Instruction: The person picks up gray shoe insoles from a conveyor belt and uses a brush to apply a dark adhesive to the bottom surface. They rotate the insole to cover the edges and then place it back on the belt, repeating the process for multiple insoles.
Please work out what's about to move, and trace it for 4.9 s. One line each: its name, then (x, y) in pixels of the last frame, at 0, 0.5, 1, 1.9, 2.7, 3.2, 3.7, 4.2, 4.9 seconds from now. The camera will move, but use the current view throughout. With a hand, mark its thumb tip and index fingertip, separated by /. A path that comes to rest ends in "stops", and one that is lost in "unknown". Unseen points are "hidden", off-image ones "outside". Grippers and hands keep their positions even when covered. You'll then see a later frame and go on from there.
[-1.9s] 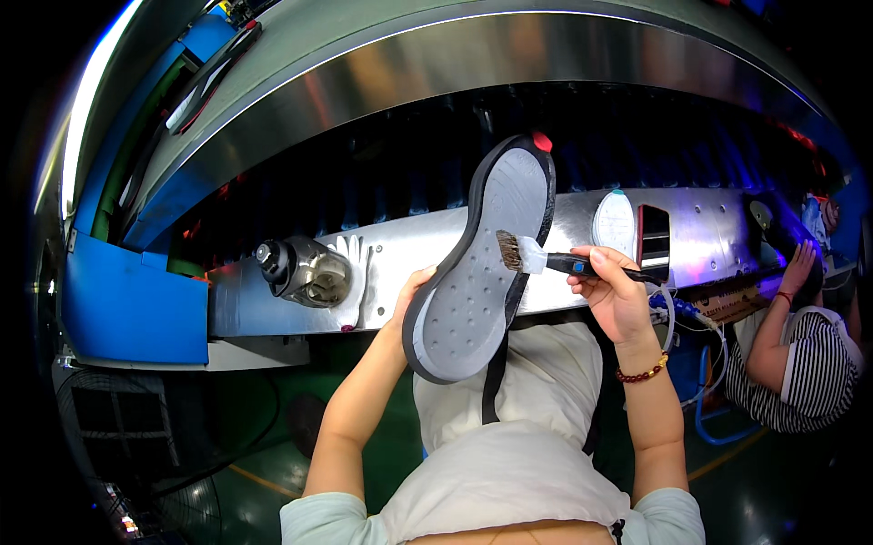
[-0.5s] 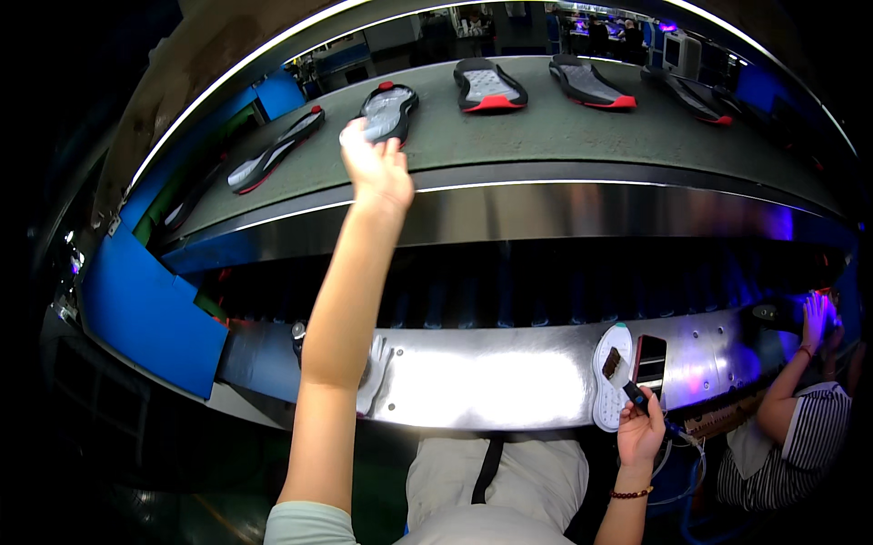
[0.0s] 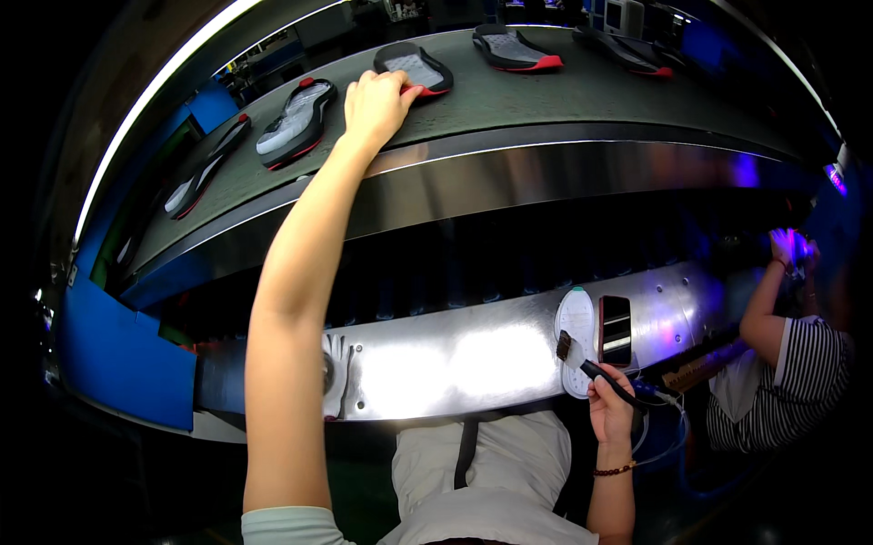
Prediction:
black-handled glue brush: (595, 371) (601, 355) (599, 359) (483, 395) (487, 393) (511, 391) (514, 441) (532, 401) (494, 408)
gray and black shoe sole with red tip: (413, 68) (403, 176) (366, 348) (447, 359) (448, 375) (418, 350) (397, 333) (393, 312) (437, 289)
left hand: (420, 92)/(405, 90) (326, 269)/(367, 241) (320, 415)/(368, 346) (391, 338)/(442, 317) (374, 352)/(442, 321) (335, 337)/(415, 283) (312, 323)/(383, 261) (301, 299)/(352, 254) (356, 368)/(407, 332)
right hand: (599, 381)/(603, 365) (608, 362)/(609, 348) (608, 365)/(608, 351) (472, 395)/(470, 386) (494, 403)/(484, 389) (508, 416)/(500, 400) (521, 445)/(512, 431) (542, 410)/(534, 394) (507, 424)/(502, 407)

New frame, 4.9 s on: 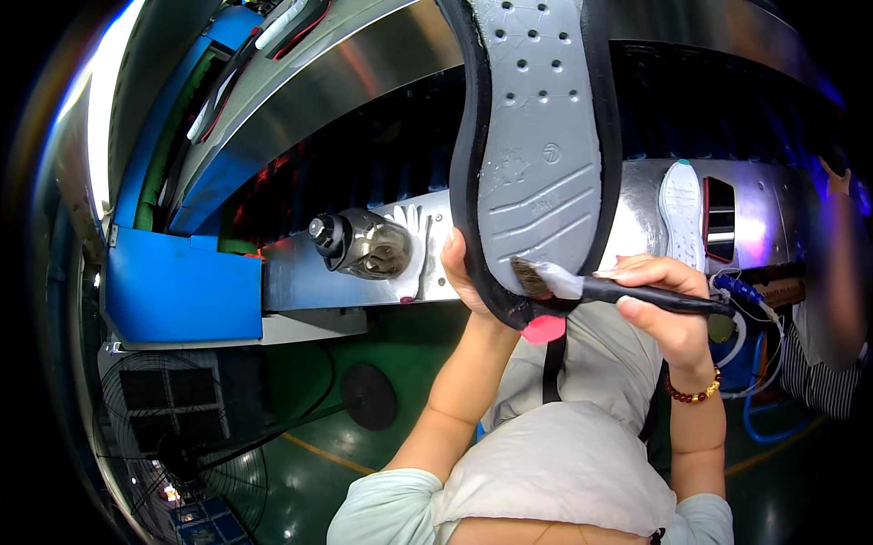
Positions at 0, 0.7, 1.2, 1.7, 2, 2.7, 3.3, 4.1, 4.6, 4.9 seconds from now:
black-handled glue brush: (607, 290) (595, 312) (616, 289) (656, 321) (669, 315) (694, 326) (656, 226) (623, 350) (643, 275) (635, 327)
gray and black shoe sole with red tip: (535, 129) (553, 141) (589, 151) (615, 268) (611, 277) (560, 261) (600, 238) (571, 223) (568, 225) (545, 200)
left hand: (432, 239)/(497, 187) (431, 252)/(497, 190) (457, 206)/(521, 182) (541, 242)/(569, 258) (526, 257)/(552, 269) (437, 211)/(476, 220) (548, 202)/(599, 208) (513, 232)/(569, 222) (484, 218)/(549, 185) (462, 213)/(553, 166)
right hand: (620, 313)/(617, 290) (609, 326)/(601, 305) (636, 323)/(628, 297) (650, 338)/(636, 325) (657, 327)/(646, 321) (700, 347)/(694, 323) (659, 232)/(658, 216) (621, 348)/(619, 337) (639, 286)/(632, 263) (632, 330)/(625, 312)

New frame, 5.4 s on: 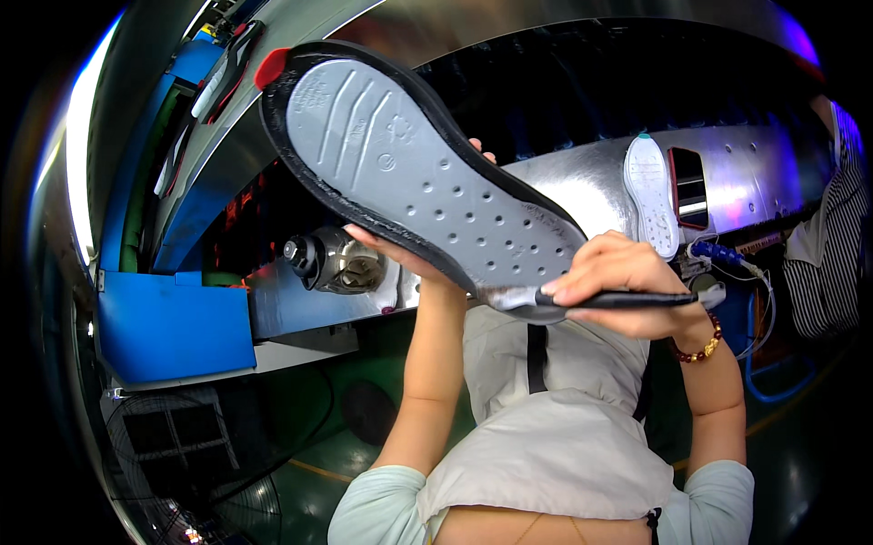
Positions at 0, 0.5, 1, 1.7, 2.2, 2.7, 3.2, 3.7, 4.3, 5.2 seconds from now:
black-handled glue brush: (573, 297) (617, 290) (608, 274) (629, 352) (638, 304) (659, 257) (630, 219) (705, 229) (674, 213) (670, 226)
gray and black shoe sole with red tip: (426, 184) (424, 181) (452, 152) (578, 263) (560, 279) (547, 267) (552, 236) (482, 151) outside outside
left hand: (347, 233)/(417, 136) (330, 227)/(401, 129) (346, 218)/(420, 136) (517, 232)/(554, 239) (500, 246)/(533, 258) (430, 246)/(469, 251) (462, 241)/(499, 242) (356, 196)/(412, 169) outside outside
right hand: (584, 308)/(573, 295) (617, 313)/(607, 295) (621, 287)/(611, 262) (637, 358)/(620, 356) (647, 320)/(632, 314) (675, 287)/(664, 272) (628, 233)/(618, 215) (715, 248)/(709, 223) (685, 221)/(682, 208) (678, 231)/(677, 221)

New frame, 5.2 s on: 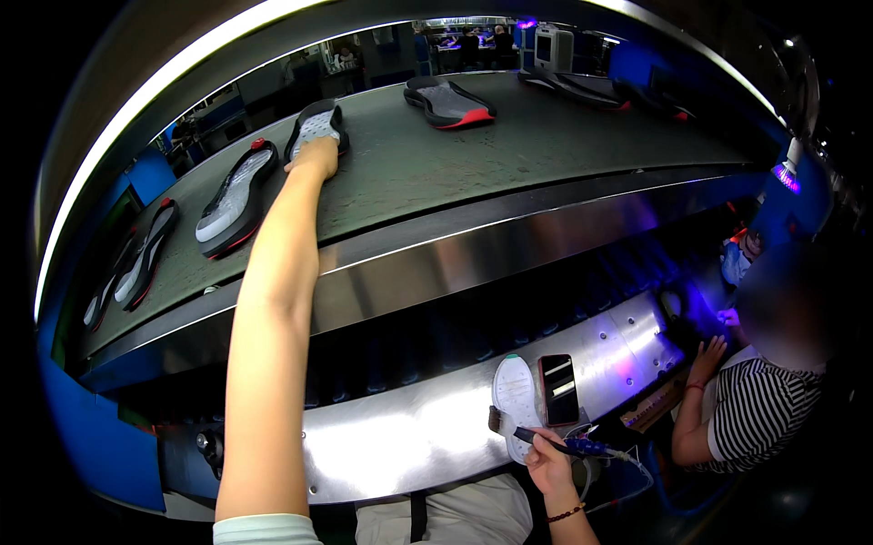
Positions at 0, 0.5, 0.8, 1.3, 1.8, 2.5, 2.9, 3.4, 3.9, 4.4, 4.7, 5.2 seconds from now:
black-handled glue brush: (529, 436) (519, 437) (538, 431) (552, 416) (523, 418) (396, 432) (423, 501) (414, 471) (426, 532) (454, 501) (468, 498) (467, 497)
gray and black shoe sole with red tip: (316, 132) (478, 121) (440, 174) (342, 318) (334, 502) (411, 457) (374, 463) (387, 469) (339, 440) (323, 424) (316, 428) (329, 428)
left hand: (328, 158)/(335, 144) (446, 153)/(436, 141) (406, 221)/(383, 209) (300, 452)/(331, 407) (273, 499)/(331, 462) (341, 445)/(395, 419) (305, 448)/(351, 417) (312, 457)/(363, 422) (268, 447)/(318, 398) (235, 431)/(278, 379) (225, 423)/(263, 375) (241, 452)/(290, 416)
right hand: (538, 438)/(537, 430) (526, 438)/(524, 429) (543, 436)/(543, 425) (560, 419)/(561, 408) (533, 421)/(530, 410) (394, 441)/(391, 426) (431, 510)/(423, 498) (418, 489)/(409, 476) (441, 531)/(427, 522) (466, 518)/(457, 508) (476, 515)/(467, 502) (483, 503)/(475, 489)

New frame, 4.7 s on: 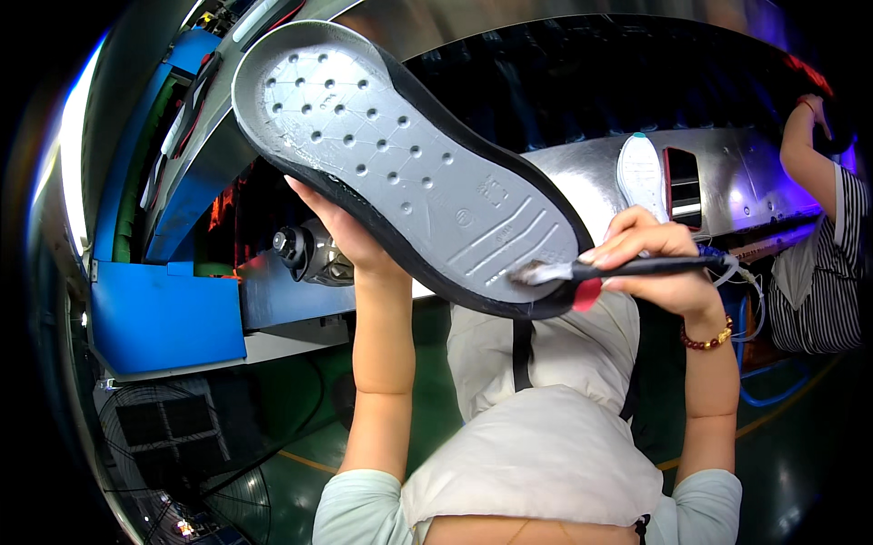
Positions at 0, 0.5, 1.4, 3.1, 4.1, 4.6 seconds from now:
black-handled glue brush: (600, 270) (606, 259) (554, 272) (602, 323) (623, 222) (583, 123)
gray and black shoe sole with red tip: (409, 173) (437, 122) (442, 118) (539, 260) (523, 206) (555, 219)
left hand: (289, 187)/(341, 123) (301, 199)/(375, 120) (340, 211)/(386, 152) (484, 209)/(532, 219) (482, 171)/(541, 163) (478, 177)/(555, 167)
right hand: (606, 297)/(599, 273) (625, 271)/(619, 246) (561, 307)/(557, 278) (601, 334)/(590, 326) (638, 243)/(634, 215) (579, 124)/(579, 113)

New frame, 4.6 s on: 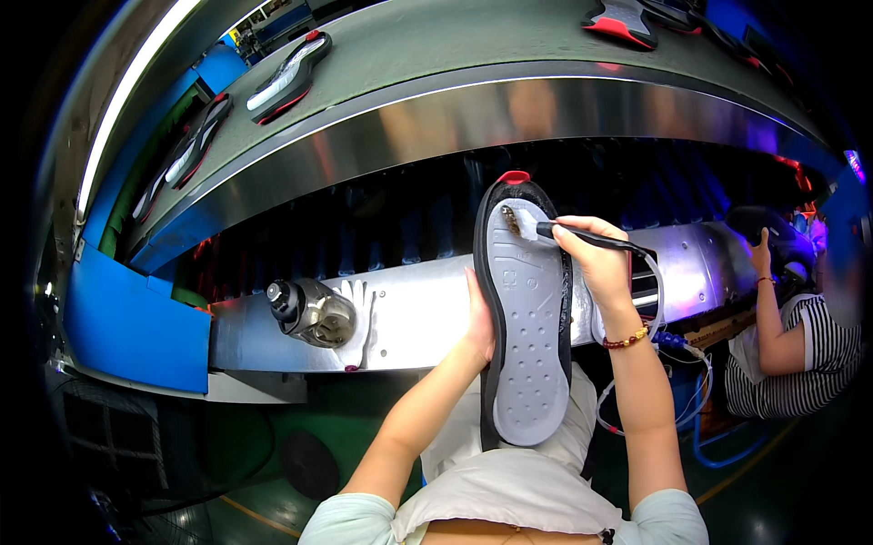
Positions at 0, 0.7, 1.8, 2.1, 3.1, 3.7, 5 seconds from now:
black-handled glue brush: (561, 232) (567, 267) (564, 308) (560, 325) (579, 345) (545, 365) (600, 353)
gray and black shoe sole with red tip: (525, 311) (506, 309) (484, 287) (452, 267) (435, 237) (527, 260) (514, 341)
left hand: (464, 269)/(530, 266) (439, 276)/(508, 264) (412, 268)/(471, 235) (378, 269)/(458, 196) (333, 267)/(412, 191) (447, 277)/(490, 273) (453, 331)/(461, 335)
right hand: (557, 233)/(558, 223) (567, 282)/(564, 268) (563, 327)/(557, 309) (564, 337)/(559, 317) (589, 357)/(583, 339) (554, 390)/(545, 376) (611, 367)/(603, 356)

